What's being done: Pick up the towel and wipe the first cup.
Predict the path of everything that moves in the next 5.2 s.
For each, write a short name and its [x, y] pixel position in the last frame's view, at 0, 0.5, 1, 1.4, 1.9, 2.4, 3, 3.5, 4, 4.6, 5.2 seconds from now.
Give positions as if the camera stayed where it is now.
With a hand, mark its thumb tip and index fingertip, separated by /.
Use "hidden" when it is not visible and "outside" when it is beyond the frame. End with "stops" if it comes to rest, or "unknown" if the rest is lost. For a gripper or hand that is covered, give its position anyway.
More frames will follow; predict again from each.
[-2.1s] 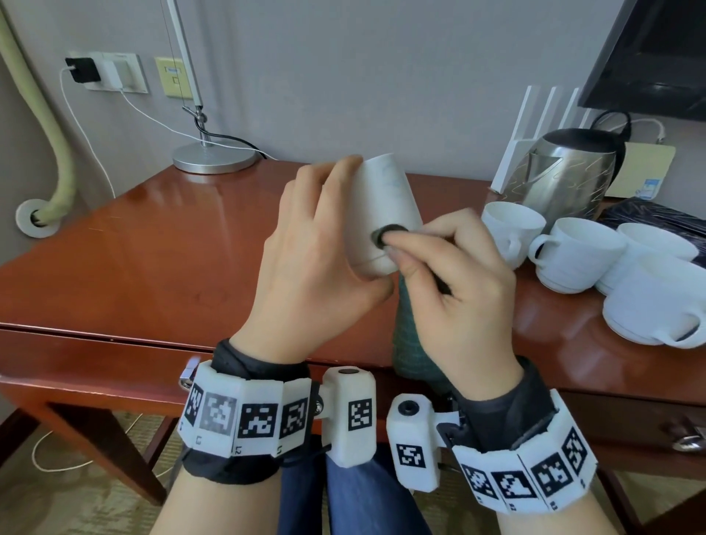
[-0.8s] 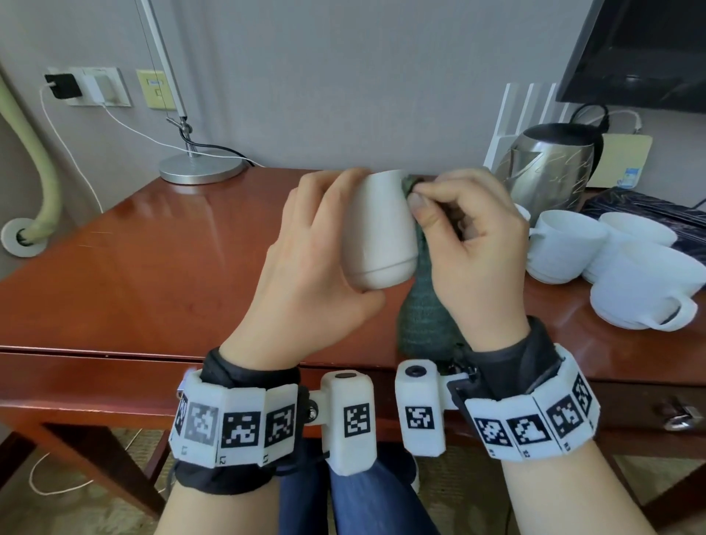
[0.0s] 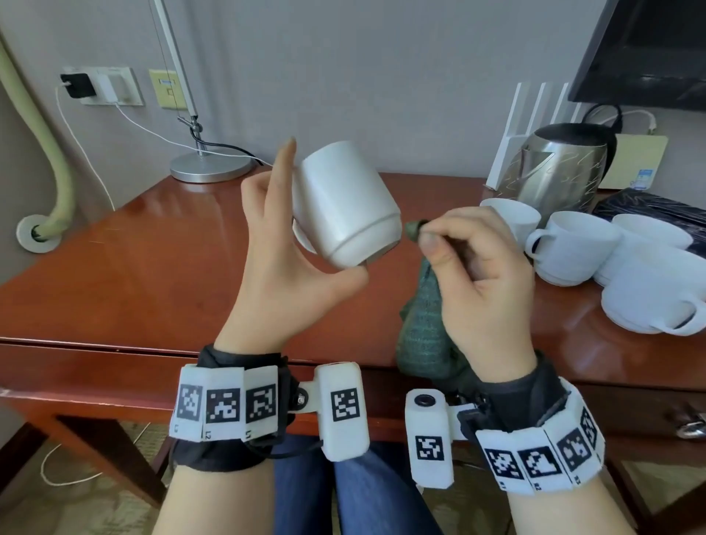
white ceramic mug: [345, 204] [365, 193] [358, 193] [351, 190] [337, 184] [347, 211] [330, 195] [332, 192] [345, 200] [354, 194] [357, 201]
dark green towel: [425, 325] [425, 312] [428, 311] [432, 308] [422, 318] [421, 305] [418, 292] [407, 317] [409, 353] [406, 344] [412, 317]
left hand: [358, 263]/[293, 152] [388, 251]/[320, 164] [389, 257]/[313, 163] [373, 243]/[315, 168] [367, 227]/[301, 168] [360, 243]/[354, 197] [326, 212]/[334, 186] [352, 205]/[335, 187] [379, 250]/[322, 169] [387, 240]/[319, 143] [396, 241]/[331, 150]
right hand: [426, 236]/[417, 233] [443, 221]/[450, 210] [434, 220]/[429, 208] [442, 210]/[441, 201] [420, 218]/[414, 215] [390, 183]/[375, 174] [416, 194]/[421, 184] [391, 216]/[383, 213] [377, 237]/[364, 233] [377, 242]/[368, 231] [406, 214]/[397, 204]

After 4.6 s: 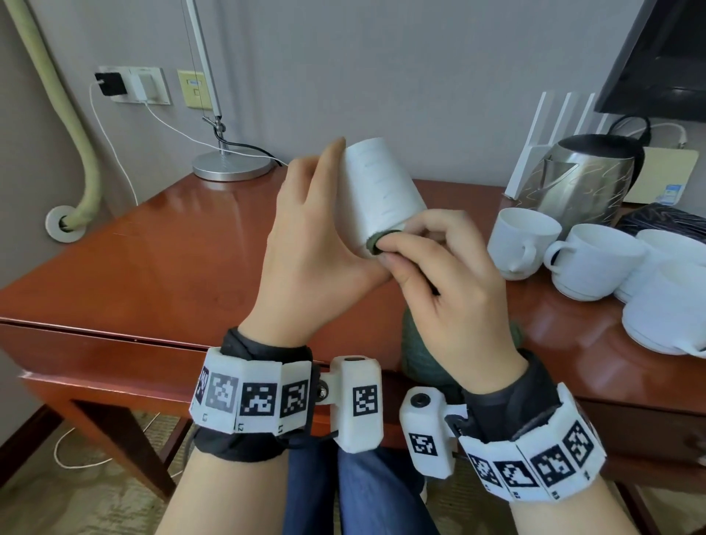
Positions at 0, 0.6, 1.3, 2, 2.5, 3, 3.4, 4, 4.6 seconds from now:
white ceramic mug: [375, 199] [377, 205] [375, 208] [380, 215] [386, 224] [381, 218] [387, 223] [379, 224] [388, 229]
dark green towel: [420, 351] [428, 324] [426, 329] [427, 337] [429, 335] [432, 334] [449, 315] [429, 333] [433, 333]
left hand: [406, 246]/[343, 147] [414, 247]/[355, 154] [407, 251]/[352, 161] [406, 252]/[357, 164] [404, 262]/[370, 171] [416, 266]/[355, 165] [415, 275]/[365, 165] [402, 272]/[367, 169] [401, 276]/[379, 176]
right hand: [395, 247]/[387, 236] [426, 221]/[418, 210] [413, 223]/[404, 214] [414, 232]/[406, 230] [412, 222]/[405, 223] [436, 238]/[428, 230] [480, 220]/[484, 212] [419, 234]/[401, 207] [437, 226]/[404, 203]

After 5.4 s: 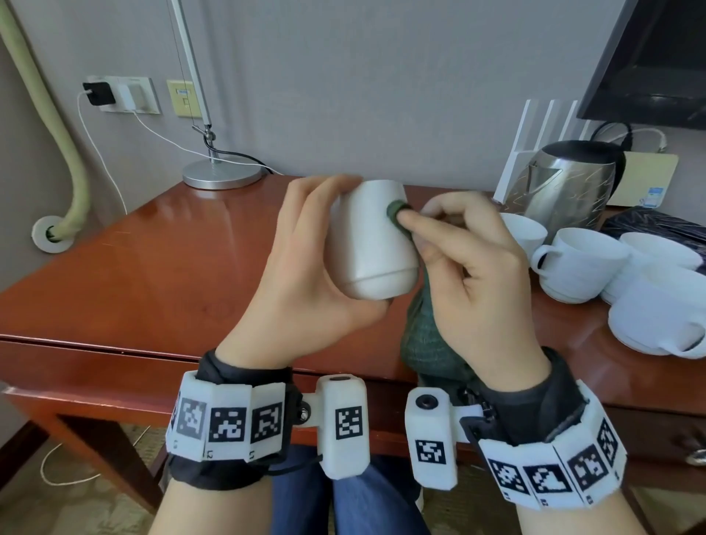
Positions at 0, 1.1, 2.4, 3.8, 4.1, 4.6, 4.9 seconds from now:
white ceramic mug: [372, 238] [390, 212] [361, 110] [346, 77] [354, 76] [350, 63] [355, 66]
dark green towel: [427, 344] [421, 354] [429, 258] [378, 178] [386, 176] [393, 168] [390, 168]
left hand: [387, 289]/[355, 191] [411, 280]/[350, 170] [378, 156]/[319, 92] [361, 112]/[328, 52] [373, 111]/[337, 47] [362, 106]/[325, 34] [367, 108]/[332, 29]
right hand: [428, 229]/[404, 206] [388, 245]/[382, 259] [414, 156]/[419, 137] [363, 102]/[347, 93] [384, 95]/[371, 86] [394, 83]/[378, 75] [406, 75]/[390, 73]

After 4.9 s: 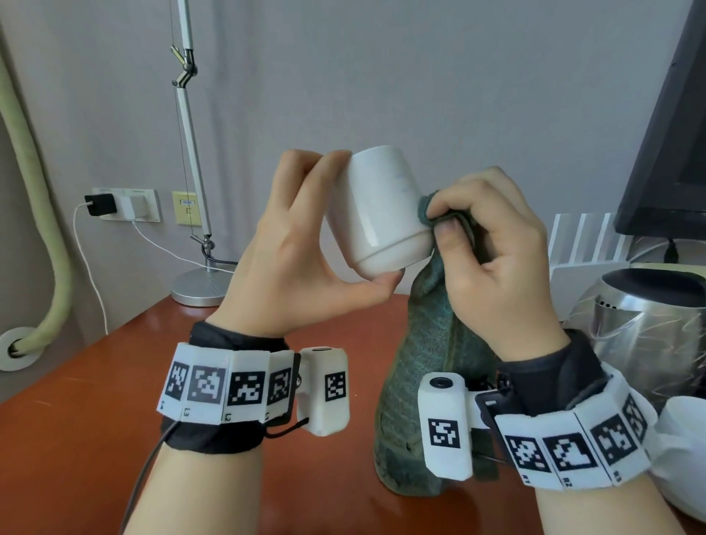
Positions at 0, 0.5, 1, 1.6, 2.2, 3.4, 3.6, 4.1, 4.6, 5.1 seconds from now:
white ceramic mug: [378, 211] [378, 219] [387, 233] [409, 245] [387, 226] [415, 215] [409, 217] [385, 208] [365, 198] [348, 185]
dark green towel: [430, 342] [451, 357] [454, 360] [465, 349] [466, 356] [480, 341] [482, 340] [470, 336] [437, 314] [396, 347]
left hand: [396, 263]/[349, 169] [396, 272]/[354, 179] [405, 284]/[372, 192] [421, 301]/[398, 201] [399, 274]/[359, 184] [404, 274]/[370, 151] [414, 270]/[372, 175] [400, 256]/[348, 165] [382, 243]/[330, 162] [371, 228]/[308, 147]
right hand: [446, 221]/[426, 219] [438, 235]/[415, 239] [427, 231]/[400, 234] [448, 210]/[424, 214] [469, 237]/[455, 242] [493, 176]/[474, 218] [487, 176]/[468, 215] [519, 181]/[495, 223] [428, 197]/[437, 160] [385, 214]/[383, 189]

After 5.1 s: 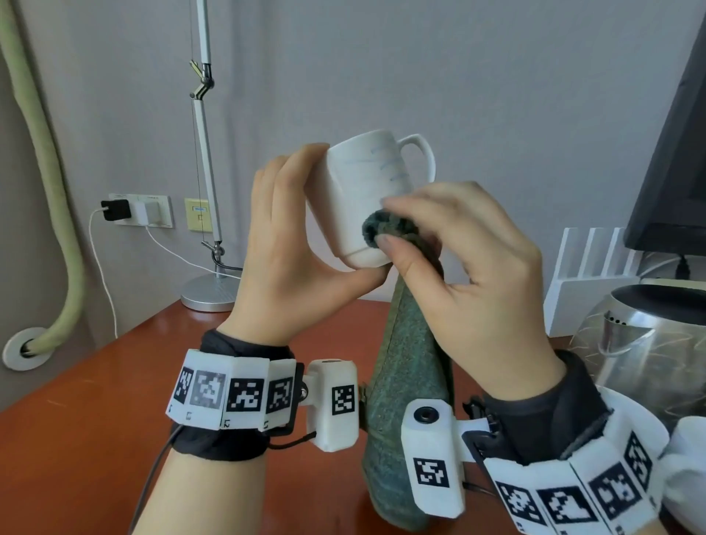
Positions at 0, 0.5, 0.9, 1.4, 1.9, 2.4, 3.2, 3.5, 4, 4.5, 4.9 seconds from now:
white ceramic mug: [361, 199] [375, 203] [380, 203] [418, 226] [424, 228] [379, 196] [372, 185] [364, 176] [371, 190] [389, 206] [385, 214]
dark green towel: [406, 359] [403, 356] [394, 361] [418, 350] [427, 351] [421, 364] [429, 346] [445, 347] [448, 352] [442, 354] [436, 362]
left hand: [382, 240]/[322, 161] [388, 247]/[334, 157] [395, 237]/[343, 154] [424, 233]/[408, 171] [424, 255]/[413, 174] [396, 234]/[339, 152] [411, 241]/[329, 157] [407, 234]/[316, 142] [403, 242]/[328, 151] [402, 261]/[356, 167] [405, 262]/[359, 172]
right hand: [397, 227]/[396, 203] [407, 220]/[404, 213] [404, 221]/[400, 223] [436, 202]/[434, 201] [453, 200]/[452, 203] [434, 231]/[428, 238] [429, 216]/[448, 168] [451, 204]/[472, 166] [451, 211]/[446, 193] [437, 216]/[430, 198] [424, 230]/[408, 223]

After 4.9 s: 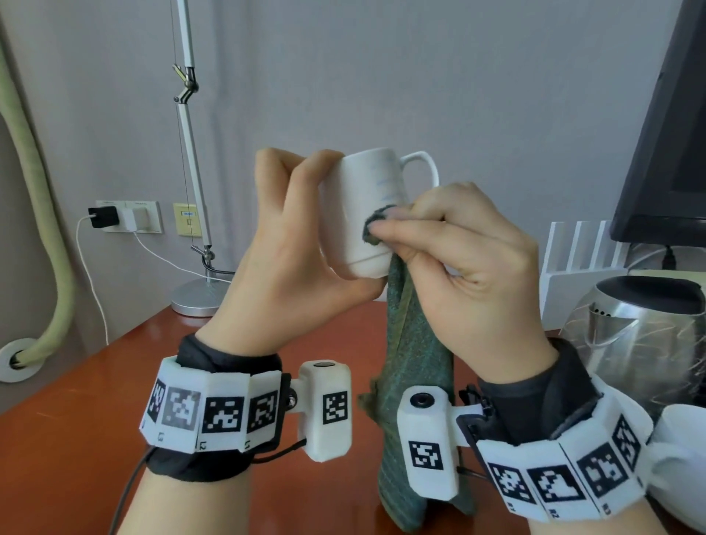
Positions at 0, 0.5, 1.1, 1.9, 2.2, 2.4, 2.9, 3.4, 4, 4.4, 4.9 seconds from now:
white ceramic mug: [363, 213] [356, 219] [375, 223] [401, 243] [391, 240] [402, 249] [351, 213] [382, 235] [356, 219] [380, 243] [319, 198]
dark green towel: [416, 359] [413, 362] [425, 354] [428, 350] [440, 358] [441, 355] [436, 356] [452, 341] [430, 352] [447, 348] [416, 361]
left hand: [384, 260]/[336, 172] [377, 266]/[334, 179] [377, 275]/[349, 180] [398, 291]/[394, 186] [385, 289]/[384, 186] [389, 296]/[403, 193] [371, 268]/[328, 160] [383, 299]/[379, 178] [372, 277]/[337, 168] [375, 303]/[385, 183] [339, 259]/[285, 146]
right hand: [401, 228]/[385, 221] [397, 231]/[383, 224] [429, 209]/[417, 200] [448, 198]/[436, 189] [436, 223]/[424, 219] [442, 206]/[431, 201] [430, 228]/[420, 219] [461, 185]/[456, 169] [426, 215]/[411, 210] [454, 191]/[441, 184] [408, 232]/[396, 229]

